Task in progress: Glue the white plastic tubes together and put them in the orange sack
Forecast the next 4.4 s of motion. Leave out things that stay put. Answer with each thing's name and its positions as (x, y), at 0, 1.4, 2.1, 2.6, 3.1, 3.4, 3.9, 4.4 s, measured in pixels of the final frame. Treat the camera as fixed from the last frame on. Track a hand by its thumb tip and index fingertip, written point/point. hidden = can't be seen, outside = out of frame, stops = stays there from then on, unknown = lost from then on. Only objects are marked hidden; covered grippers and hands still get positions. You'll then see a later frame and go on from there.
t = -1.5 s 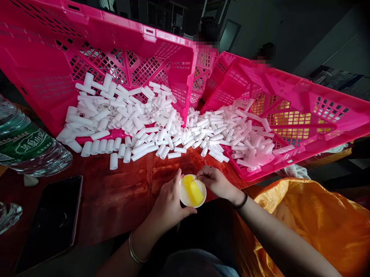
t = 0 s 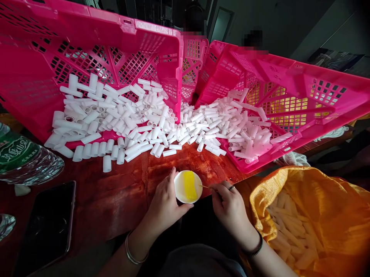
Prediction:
thin stick: (205, 187) (191, 175) stops
short white plastic tube: (107, 164) hidden (148, 186) (174, 188) stops
left hand: (189, 203)/(176, 168) (109, 161)/(101, 153) (138, 193)/(150, 184) (185, 210)/(179, 185) (184, 210)/(178, 188) (184, 209)/(179, 187) (184, 210)/(180, 182) (183, 208)/(179, 183)
right hand: (213, 189)/(207, 190) (224, 142)/(222, 146) (211, 142)/(216, 143) (199, 183)/(192, 178) (200, 186)/(193, 186) (200, 185)/(195, 182) (201, 186)/(196, 180) (201, 185)/(197, 177)

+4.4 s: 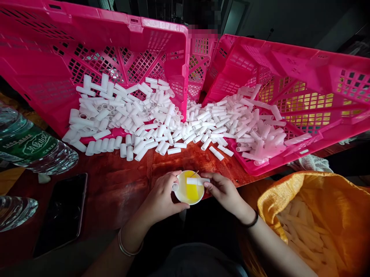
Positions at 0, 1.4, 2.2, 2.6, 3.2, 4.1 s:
short white plastic tube: hidden hidden hidden (163, 183) (174, 187) (177, 189)
long white plastic tube: (216, 153) (216, 153) (219, 155) (200, 179) (196, 184) (197, 182)
left hand: (185, 206)/(182, 181) (138, 150)/(132, 136) (155, 161)/(152, 160) (160, 187)/(165, 179) (184, 195)/(178, 189) (188, 205)/(179, 190)
right hand: (204, 184)/(200, 176) (262, 183)/(266, 174) (218, 160)/(216, 153) (206, 186)/(199, 173) (204, 189)/(197, 185) (204, 185)/(202, 177)

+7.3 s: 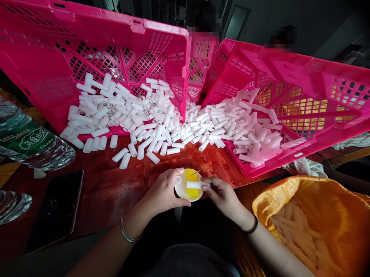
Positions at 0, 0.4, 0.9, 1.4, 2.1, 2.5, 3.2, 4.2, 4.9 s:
short white plastic tube: (178, 180) (178, 178) (185, 188) (283, 227) hidden hidden hidden hidden hidden
long white plastic tube: (198, 185) (197, 187) (202, 187) (315, 237) hidden hidden hidden hidden hidden
short white plastic tube: (153, 157) (153, 157) (153, 157) (153, 157) (155, 159) (156, 167) (160, 179) (178, 184) (178, 183)
long white plastic tube: (204, 145) (204, 145) (204, 145) (204, 145) (204, 145) (204, 146) (213, 168) (199, 190) (200, 192)
left hand: (188, 205)/(185, 172) (186, 204)/(184, 173) (182, 190)/(186, 184) (207, 223)/(195, 165) (156, 167)/(160, 159) (152, 169)/(157, 166) (164, 181)/(164, 176) (187, 204)/(184, 174) (187, 204)/(184, 175)
right hand: (204, 187)/(200, 183) (205, 193)/(200, 193) (204, 189)/(202, 188) (323, 228)/(309, 234) unknown

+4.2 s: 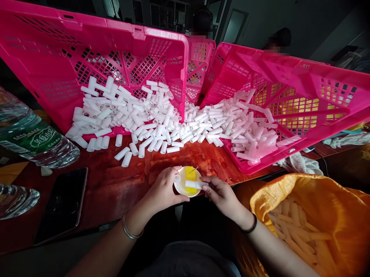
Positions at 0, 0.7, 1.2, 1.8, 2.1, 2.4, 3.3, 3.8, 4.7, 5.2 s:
short white plastic tube: (177, 178) (177, 178) (177, 180) (214, 233) hidden hidden hidden hidden hidden hidden
long white plastic tube: (197, 185) (197, 187) (202, 180) (225, 227) hidden hidden hidden hidden hidden hidden
short white plastic tube: (127, 158) (127, 158) (127, 158) (127, 158) (127, 158) (122, 147) (161, 181) (180, 177) (179, 175) (192, 202)
long white plastic tube: hidden hidden hidden hidden hidden (207, 135) (197, 179) (197, 186) (197, 189) (201, 200)
left hand: (186, 199)/(183, 171) (186, 199)/(183, 171) (176, 184)/(179, 179) (225, 239)/(223, 245) (124, 148)/(125, 143) (125, 150)/(125, 141) (160, 182)/(164, 177) (187, 200)/(185, 170) (185, 196)/(182, 173) (197, 207)/(195, 209)
right hand: (203, 189)/(198, 179) (204, 192)/(200, 182) (208, 187)/(206, 180) (230, 219)/(226, 230) (264, 182)/(267, 178) (206, 134)/(207, 135) (201, 183)/(195, 173) (204, 190)/(199, 184) (207, 196)/(203, 194) (201, 191)/(203, 202)

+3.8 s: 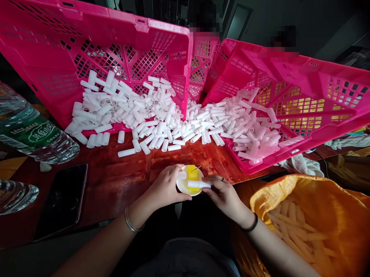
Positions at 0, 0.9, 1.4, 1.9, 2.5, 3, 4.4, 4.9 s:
short white plastic tube: (182, 175) (180, 174) (193, 201) hidden hidden hidden hidden hidden
long white plastic tube: (199, 185) (198, 188) (204, 199) hidden hidden hidden hidden hidden
short white plastic tube: hidden hidden hidden hidden (157, 175) (179, 178) (177, 174) (201, 210)
long white plastic tube: hidden hidden hidden hidden (206, 181) (198, 176) (200, 186) (211, 209)
left hand: (188, 199)/(186, 168) (186, 195)/(184, 171) (199, 206)/(196, 208) (127, 154)/(127, 146) (162, 180)/(161, 174) (185, 199)/(183, 170) (185, 191)/(179, 172) (208, 217)/(202, 221)
right hand: (205, 189)/(200, 183) (209, 195)/(204, 193) (204, 190)/(206, 202) unknown

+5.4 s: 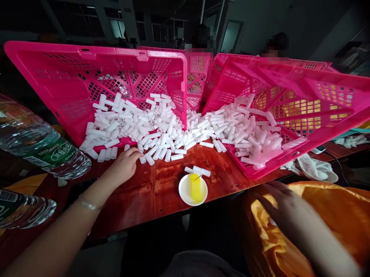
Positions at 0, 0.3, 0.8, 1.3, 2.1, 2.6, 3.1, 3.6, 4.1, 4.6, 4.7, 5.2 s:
short white plastic tube: (142, 159) (142, 162) (152, 195) (185, 189) (184, 185) (183, 184) (195, 201) hidden hidden hidden hidden hidden
long white plastic tube: (202, 171) (203, 167) (201, 179) (203, 186) (202, 195) (202, 196) (205, 200) hidden hidden hidden hidden hidden
short white plastic tube: (150, 159) (150, 159) (150, 159) (150, 159) (150, 159) (150, 159) (150, 159) (144, 171) (138, 185) (181, 183) stops
long white plastic tube: (192, 171) (192, 171) (192, 171) (192, 171) (192, 171) (192, 171) (192, 171) (192, 171) (218, 166) (199, 183) (199, 184) (201, 189)
left hand: (136, 160)/(145, 156) (145, 166)/(146, 162) (142, 199)/(155, 193) (194, 214)/(188, 179) (192, 207)/(188, 178) (191, 201)/(185, 181) (193, 205)/(193, 203) (115, 176)/(108, 171) (142, 187)/(144, 181) (193, 211)/(186, 175) (192, 211)/(187, 176) (191, 207)/(188, 179)
right hand: (259, 193)/(254, 189) (208, 170)/(204, 164) (209, 186)/(201, 174) (209, 189)/(204, 184) (210, 200)/(205, 199) (211, 204)/(206, 200) (204, 190)/(207, 205) unknown

